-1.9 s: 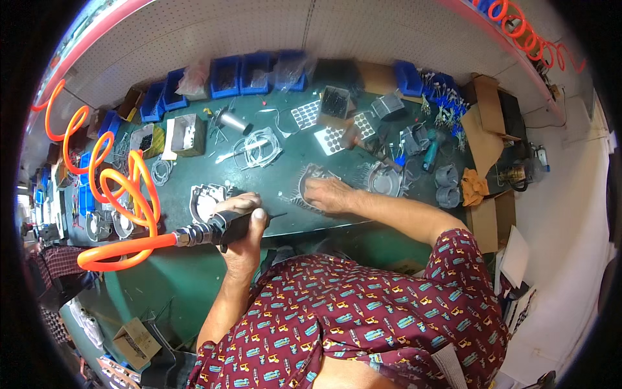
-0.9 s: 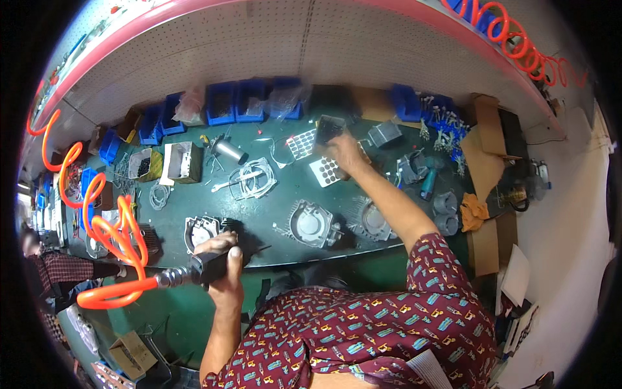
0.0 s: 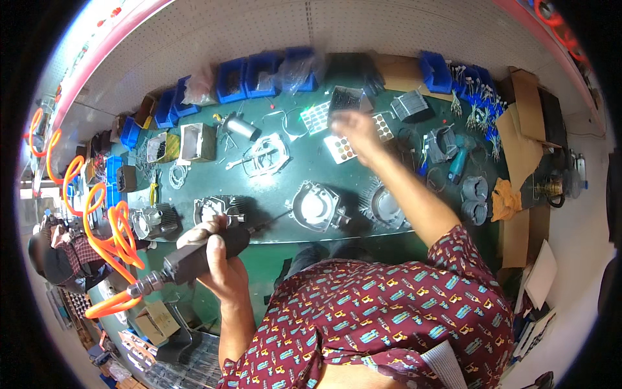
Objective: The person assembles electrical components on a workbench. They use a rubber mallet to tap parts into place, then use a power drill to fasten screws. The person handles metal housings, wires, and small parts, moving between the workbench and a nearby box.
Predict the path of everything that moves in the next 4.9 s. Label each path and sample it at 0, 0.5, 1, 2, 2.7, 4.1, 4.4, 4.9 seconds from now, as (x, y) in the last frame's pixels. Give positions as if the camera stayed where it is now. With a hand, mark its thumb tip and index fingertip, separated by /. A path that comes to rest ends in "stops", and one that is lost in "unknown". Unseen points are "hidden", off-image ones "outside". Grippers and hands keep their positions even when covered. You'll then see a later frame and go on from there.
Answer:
black pneumatic screwdriver with orange hose: (202, 257) (200, 247) (187, 256) (239, 245) (252, 242) (242, 240) (258, 234) (268, 235)
left hand: (214, 241)/(200, 231) (188, 239)/(179, 225) (179, 248)/(175, 232) (271, 225)/(259, 218) (285, 223)/(276, 216) (273, 225)/(262, 214) (293, 225)/(273, 208) (294, 236)/(276, 208)
right hand: (334, 126)/(333, 119) (323, 195)/(323, 190) (324, 218)/(318, 213) (307, 211)/(296, 210) (317, 185)/(315, 183) (312, 186)/(304, 182) (293, 238)/(286, 217) (287, 230)/(285, 218)

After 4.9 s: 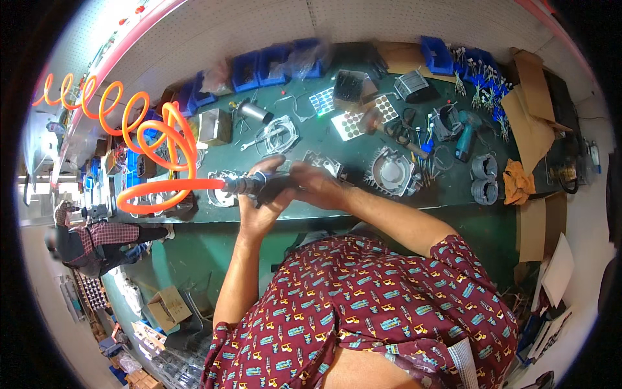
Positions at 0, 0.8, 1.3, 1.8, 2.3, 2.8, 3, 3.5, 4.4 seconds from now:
black pneumatic screwdriver with orange hose: (267, 186) (215, 185) (239, 177) (241, 174) (267, 144) (238, 154) (245, 165) (246, 177) (225, 205)
left hand: (292, 188)/(275, 161) (250, 167)/(245, 155) (267, 162)/(256, 152) (268, 160)/(258, 153) (294, 147)/(290, 139) (268, 146)/(260, 135) (274, 157)/(269, 147) (240, 185)/(233, 173) (245, 209)/(235, 179)
right hand: (291, 196)/(289, 184) (326, 174)/(321, 169) (325, 164)/(325, 149) (329, 163)/(327, 152) (328, 161)/(325, 153) (332, 163)/(328, 152) (311, 175)/(310, 151) (272, 187)/(279, 172) (255, 213)/(257, 195)

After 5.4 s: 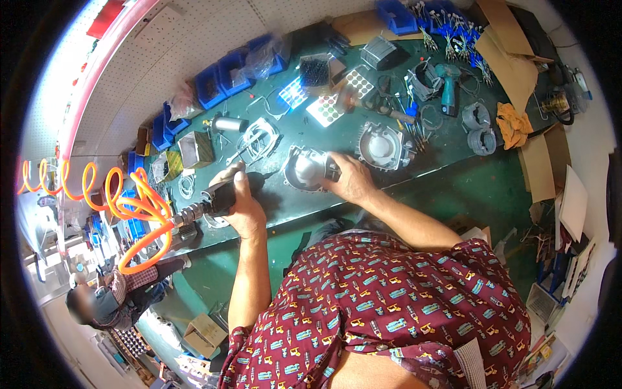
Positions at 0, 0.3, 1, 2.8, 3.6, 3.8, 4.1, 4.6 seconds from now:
black pneumatic screwdriver with orange hose: (220, 198) (224, 202) (230, 200) (229, 182) (267, 150) (277, 136) (238, 150) (233, 197)
left hand: (238, 176)/(232, 171) (244, 178)/(235, 173) (257, 178)/(248, 171) (254, 159)/(246, 155) (299, 144)/(295, 131) (308, 135)/(303, 129) (272, 135)/(263, 127) (262, 178)/(251, 170)
right hand: (321, 181)/(330, 153) (321, 184)/(331, 154) (325, 184)/(331, 154) (327, 158)/(329, 147) (326, 173)/(326, 152) (324, 173)/(324, 153) (322, 170)/(324, 149) (324, 162)/(323, 147)

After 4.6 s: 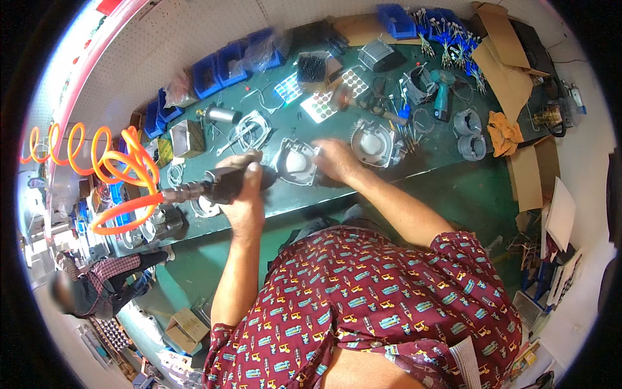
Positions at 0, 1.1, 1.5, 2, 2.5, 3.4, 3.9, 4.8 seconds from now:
black pneumatic screwdriver with orange hose: (224, 185) (282, 181) (214, 197) (203, 179) (258, 120) (247, 137) (248, 165) (248, 165)
finned metal lamp housing: (296, 161) (297, 160) (297, 162) (297, 163) (315, 157) (316, 159) (306, 162) (308, 163)
left hand: (254, 167)/(243, 158) (312, 178)/(307, 169) (249, 173)/(236, 163) (227, 163)/(221, 157) (266, 132)/(258, 131) (273, 146)/(258, 137) (304, 176)/(290, 157) (305, 176)/(292, 162)
right hand: (314, 157)/(314, 143) (314, 156)/(314, 146) (311, 153)/(308, 142) (301, 151)/(308, 140) (321, 148)/(326, 142) (322, 143)/(324, 140) (306, 149)/(312, 146) (307, 149)/(311, 147)

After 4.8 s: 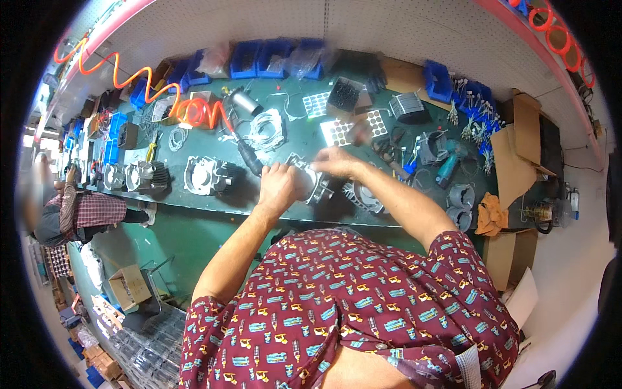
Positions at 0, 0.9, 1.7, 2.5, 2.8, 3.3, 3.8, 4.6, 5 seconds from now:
left hand: (300, 192)/(293, 175) (301, 192)/(292, 178) (309, 191)/(304, 173) (308, 186)/(305, 172) (308, 185)/(305, 173) (311, 185)/(304, 173) (312, 186)/(304, 174) (309, 188)/(297, 175) (307, 190)/(299, 176)
right hand: (311, 169)/(315, 167) (317, 178)/(322, 176) (325, 169)/(329, 161) (322, 163)/(329, 155) (325, 169)/(333, 163) (325, 169)/(328, 163) (326, 169)/(330, 163) (318, 172)/(321, 165) (320, 171)/(330, 161)

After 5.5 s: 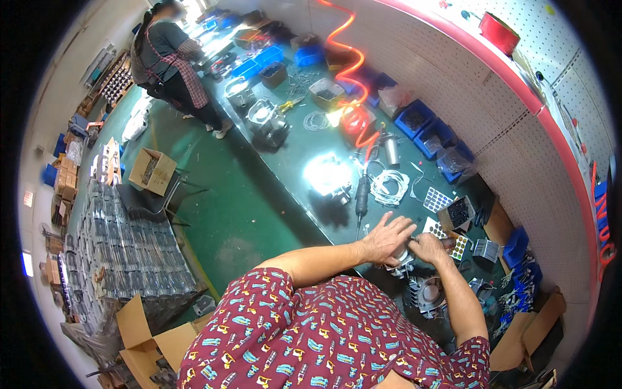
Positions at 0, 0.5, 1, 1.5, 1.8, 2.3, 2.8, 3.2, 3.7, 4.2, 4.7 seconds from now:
finned metal lamp housing: (398, 258) (399, 256) (400, 261) (397, 254) (393, 244) (391, 260) (391, 260) (391, 260) hidden hidden hidden
wooden-handled rubber mallet: (447, 245) (447, 245) (447, 245) (447, 245) (447, 245) (450, 254) (440, 253) (503, 252) (336, 100) (174, 123) (164, 123)
left hand: (397, 265)/(413, 229) (391, 275)/(410, 227) (391, 276)/(410, 229) (386, 272)/(402, 235) (379, 265)/(396, 234) (378, 270)/(392, 244) (334, 274)/(340, 248) (271, 237)/(269, 215) (203, 163)/(192, 127) (165, 139)/(164, 139) (151, 133)/(150, 134)
right hand: (411, 243)/(417, 245) (411, 243)/(417, 247) (410, 243)/(415, 251) (404, 248)/(413, 245) (404, 241)/(408, 241) (450, 264)/(451, 271) (438, 263)/(446, 257) (498, 253)/(500, 251) (306, 97)/(312, 88) (178, 103)/(180, 103) (230, 99)/(236, 94)

